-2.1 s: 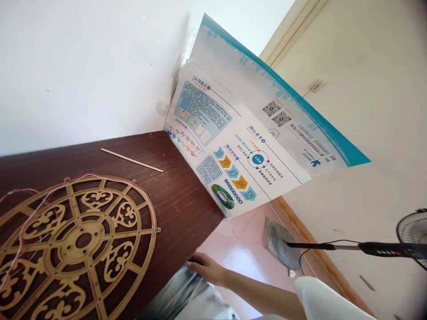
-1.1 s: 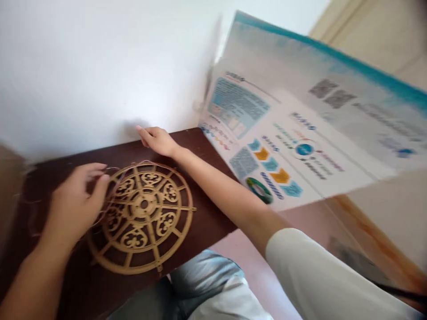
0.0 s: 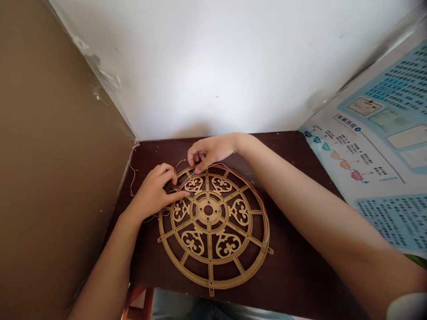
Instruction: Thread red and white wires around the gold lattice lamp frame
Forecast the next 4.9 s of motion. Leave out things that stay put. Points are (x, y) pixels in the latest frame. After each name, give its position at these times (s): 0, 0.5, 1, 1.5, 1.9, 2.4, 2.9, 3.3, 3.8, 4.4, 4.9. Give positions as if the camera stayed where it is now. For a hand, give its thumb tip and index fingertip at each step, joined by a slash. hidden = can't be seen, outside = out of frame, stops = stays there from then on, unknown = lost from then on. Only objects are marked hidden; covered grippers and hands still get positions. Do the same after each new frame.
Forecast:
gold lattice lamp frame: (209, 212) (212, 221) (220, 217) (218, 203) (220, 202) (225, 209) (225, 209) (223, 209) (225, 211) (225, 214) (220, 214)
red and white wires: (181, 165) (187, 166) (201, 173) (190, 168) (186, 175) (193, 177) (193, 176) (194, 175) (178, 178) (181, 176) (178, 174)
left hand: (188, 190)/(173, 187) (187, 184)/(181, 188) (190, 184)/(186, 167) (187, 178)/(179, 160) (189, 179)/(182, 161) (192, 182)/(188, 165) (192, 181)/(188, 165) (191, 179)/(188, 166) (191, 177)/(191, 166) (192, 178)/(193, 168) (194, 177)/(193, 170)
right hand: (195, 174)/(193, 167) (195, 175)/(201, 173) (205, 166)/(211, 164) (195, 163)/(199, 160) (195, 176)/(193, 170) (204, 171)/(204, 173) (211, 169)/(210, 172) (210, 167)/(210, 167) (190, 179)/(198, 179) (190, 176)/(194, 177) (189, 170)/(188, 172)

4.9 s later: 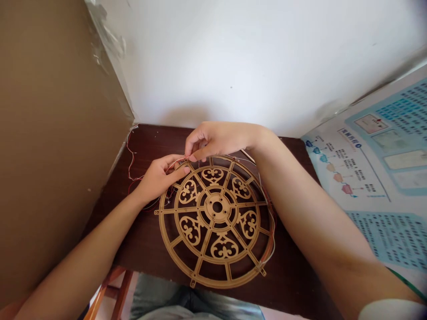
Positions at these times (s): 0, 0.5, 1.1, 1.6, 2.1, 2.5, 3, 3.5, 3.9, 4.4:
left hand: (195, 169)/(193, 161) (188, 164)/(188, 167) (188, 164)/(189, 165) (196, 168)/(191, 163) (185, 155)/(183, 170) (184, 155)/(183, 172) (180, 149)/(182, 176) (186, 155)/(179, 176) (190, 162)/(186, 173) (186, 156)/(178, 178)

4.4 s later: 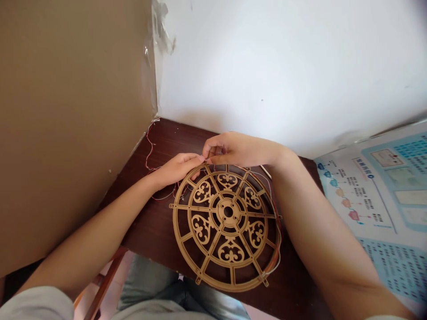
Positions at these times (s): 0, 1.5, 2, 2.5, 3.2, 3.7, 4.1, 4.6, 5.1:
gold lattice lamp frame: (228, 213) (220, 202) (219, 202) (219, 201) (216, 209) (218, 222) (228, 233) (263, 223) (255, 213)
red and white wires: (204, 161) (176, 175) (175, 174) (176, 172) (172, 175) (169, 185) (169, 185) (169, 185) (194, 228)
blue hot glue gun: hidden hidden hidden (118, 268) (156, 214) (147, 196) (143, 201) (152, 202) (152, 206)
right hand: (209, 162)/(206, 162) (217, 168)/(210, 168) (216, 168)/(209, 167) (213, 169)/(209, 167) (205, 170)/(203, 168) (215, 182)/(212, 178) (235, 315)/(211, 261) (203, 263)/(218, 221) (212, 259)/(220, 267)

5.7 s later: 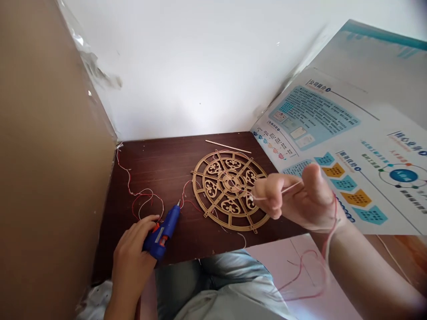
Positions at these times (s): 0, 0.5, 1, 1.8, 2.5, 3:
red and white wires: (257, 196) (194, 177) (188, 186) (179, 200) (185, 188) (187, 191)
blue hot glue gun: (162, 234) (121, 257) (142, 243) (159, 252) (152, 285) (163, 285)
left hand: (153, 231)/(157, 227) (134, 235)/(132, 239) (143, 237)/(140, 239) (132, 267)/(141, 248) (187, 184)/(184, 195) (191, 183)/(182, 192)
right hand: (312, 162)/(274, 210) (178, 136)/(171, 129) unknown

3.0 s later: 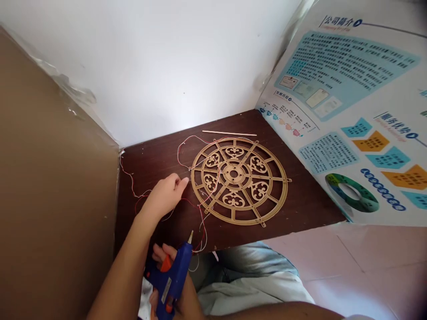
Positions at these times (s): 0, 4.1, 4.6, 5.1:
gold lattice lamp frame: (234, 176) (239, 182) (230, 187) (195, 177)
red and white wires: (185, 188) (195, 182) (183, 193) (160, 203)
blue hot glue gun: (171, 277) hidden (186, 278) (204, 287)
left hand: (188, 180)/(180, 190) (198, 185)/(192, 185) (196, 190)/(191, 188) (171, 203)/(170, 202)

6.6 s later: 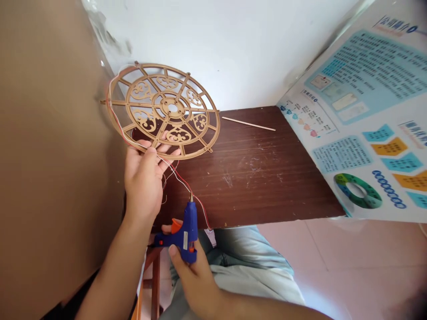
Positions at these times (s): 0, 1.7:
gold lattice lamp frame: (171, 108) (255, 145)
red and white wires: (137, 145) (181, 180)
blue hot glue gun: (183, 234) (168, 200)
left hand: (160, 144)/(149, 147) (208, 209)/(206, 200)
right hand: (173, 245)/(169, 224) (196, 210)/(182, 199)

